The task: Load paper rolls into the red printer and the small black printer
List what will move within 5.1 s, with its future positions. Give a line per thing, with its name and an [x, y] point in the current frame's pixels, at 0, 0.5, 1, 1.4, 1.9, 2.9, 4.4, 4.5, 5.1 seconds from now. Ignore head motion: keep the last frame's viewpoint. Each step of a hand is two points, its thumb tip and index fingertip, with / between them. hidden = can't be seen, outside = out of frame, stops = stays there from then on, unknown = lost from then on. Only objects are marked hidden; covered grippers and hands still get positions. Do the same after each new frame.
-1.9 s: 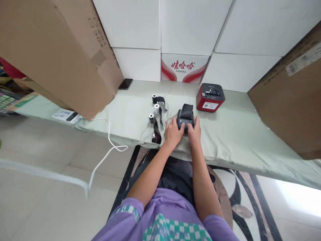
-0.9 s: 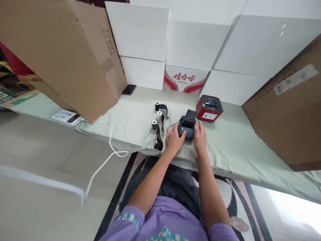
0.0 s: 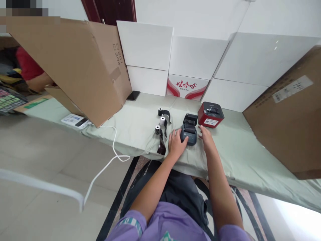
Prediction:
paper roll with black tail: [189, 127] [190, 127] [193, 128] [197, 121] [178, 109] [172, 125] stops
right hand: [201, 125]/[197, 126] [195, 127]/[193, 127] [190, 132]/[190, 130] [195, 122]/[199, 120] [174, 112]/[176, 105] [171, 126]/[172, 122] unknown

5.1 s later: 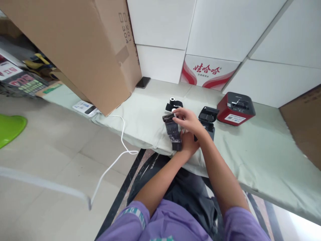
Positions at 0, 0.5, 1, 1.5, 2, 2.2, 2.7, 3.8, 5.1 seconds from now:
small black printer: [207, 126] [206, 128] [205, 129] [205, 132] [205, 132] [205, 132] [204, 133] [205, 129] [241, 141]
paper roll with mottled dark tail: [169, 118] [212, 118] [205, 125] [206, 128] hidden hidden hidden hidden hidden
left hand: [201, 137]/[196, 129] [202, 137]/[197, 125] [199, 138]/[205, 132] [199, 139]/[207, 136] [192, 140]/[202, 126] [192, 139]/[201, 127] [192, 137]/[197, 124] [199, 125]/[199, 116] [200, 133]/[204, 128]
right hand: [175, 119]/[172, 115] [218, 120]/[219, 118] [209, 126]/[208, 124] [220, 117]/[217, 118] [207, 126]/[208, 119] [206, 127]/[210, 119] [208, 128]/[209, 120] [195, 136]/[214, 126] [192, 126]/[192, 121]

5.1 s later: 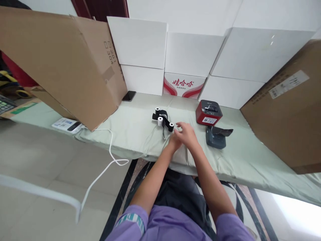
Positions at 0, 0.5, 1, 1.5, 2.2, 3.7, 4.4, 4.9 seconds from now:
red printer: [209, 113] [209, 113] [209, 113] [208, 112] [196, 126] [195, 130] stops
thin dark paper roll: hidden hidden hidden hidden hidden [196, 120] [195, 124] [145, 129]
left hand: [184, 136]/[187, 131] [185, 137]/[189, 129] [186, 138]/[188, 134] [188, 138]/[190, 136] [185, 128]/[185, 123] [187, 121]/[193, 121] [193, 122]/[196, 118] [144, 128]/[140, 123]
right hand: [176, 130]/[176, 126] [174, 129]/[173, 124] [179, 127]/[178, 123] [199, 113]/[217, 107] [185, 129]/[207, 119] [200, 133]/[206, 127] stops

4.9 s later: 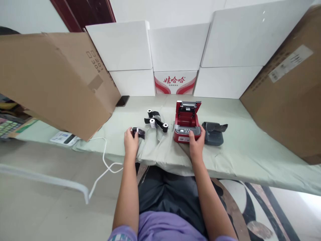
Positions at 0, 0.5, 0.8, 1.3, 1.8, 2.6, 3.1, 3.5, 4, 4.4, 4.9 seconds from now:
paper roll with black tail: [165, 128] [165, 128] [165, 128] [153, 114] [168, 117] [186, 121] [187, 120] [186, 122] [187, 127] [188, 126] hidden
left hand: [136, 132]/[132, 128] [137, 134]/[134, 130] [155, 127]/[159, 121] [160, 115]/[154, 113] [179, 118]/[173, 118] [191, 122]/[186, 119] [189, 120]/[191, 117] [187, 123]/[189, 120] [190, 135]/[191, 124] [186, 133]/[190, 131] [177, 118]/[178, 109]
right hand: [191, 131]/[198, 124] [191, 131]/[198, 124] [191, 131]/[198, 124] [191, 131]/[198, 124] [191, 131]/[199, 124] [191, 131]/[199, 125] [191, 132]/[198, 124] [191, 132]/[198, 124] [206, 129]/[205, 121] [203, 107]/[198, 104] [197, 119]/[197, 112]

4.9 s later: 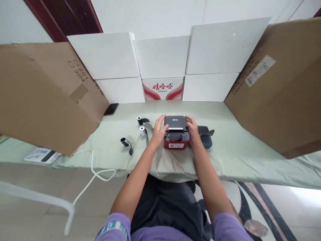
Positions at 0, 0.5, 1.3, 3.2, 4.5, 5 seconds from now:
small black printer: [205, 137] [205, 137] [205, 137] [172, 137] [172, 132] [172, 133]
red printer: [176, 133] [176, 133] [187, 108] [189, 112] stops
left hand: [166, 125]/[167, 116] [166, 127]/[164, 117] [188, 119]/[179, 101] [177, 148]/[167, 131] [176, 145]/[168, 131] [172, 145]/[168, 130]
right hand: [186, 124]/[185, 117] [184, 125]/[184, 118] [192, 96]/[188, 100] [183, 130]/[182, 126] unknown

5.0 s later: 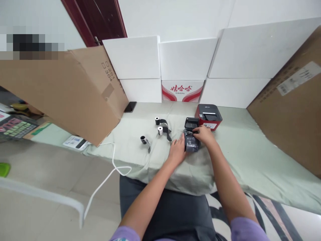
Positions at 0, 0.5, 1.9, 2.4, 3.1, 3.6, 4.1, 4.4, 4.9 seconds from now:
paper roll with mottled dark tail: [191, 133] [190, 132] [156, 136] [156, 138] [158, 140] stops
paper roll with black tail: [157, 120] [157, 120] [157, 120] [157, 120] [183, 112] [192, 130] stops
right hand: [195, 134]/[192, 131] [193, 135]/[191, 131] [154, 140]/[158, 132] [155, 135]/[159, 132] [182, 114]/[184, 110] [193, 132]/[193, 128] [193, 126]/[195, 121] stops

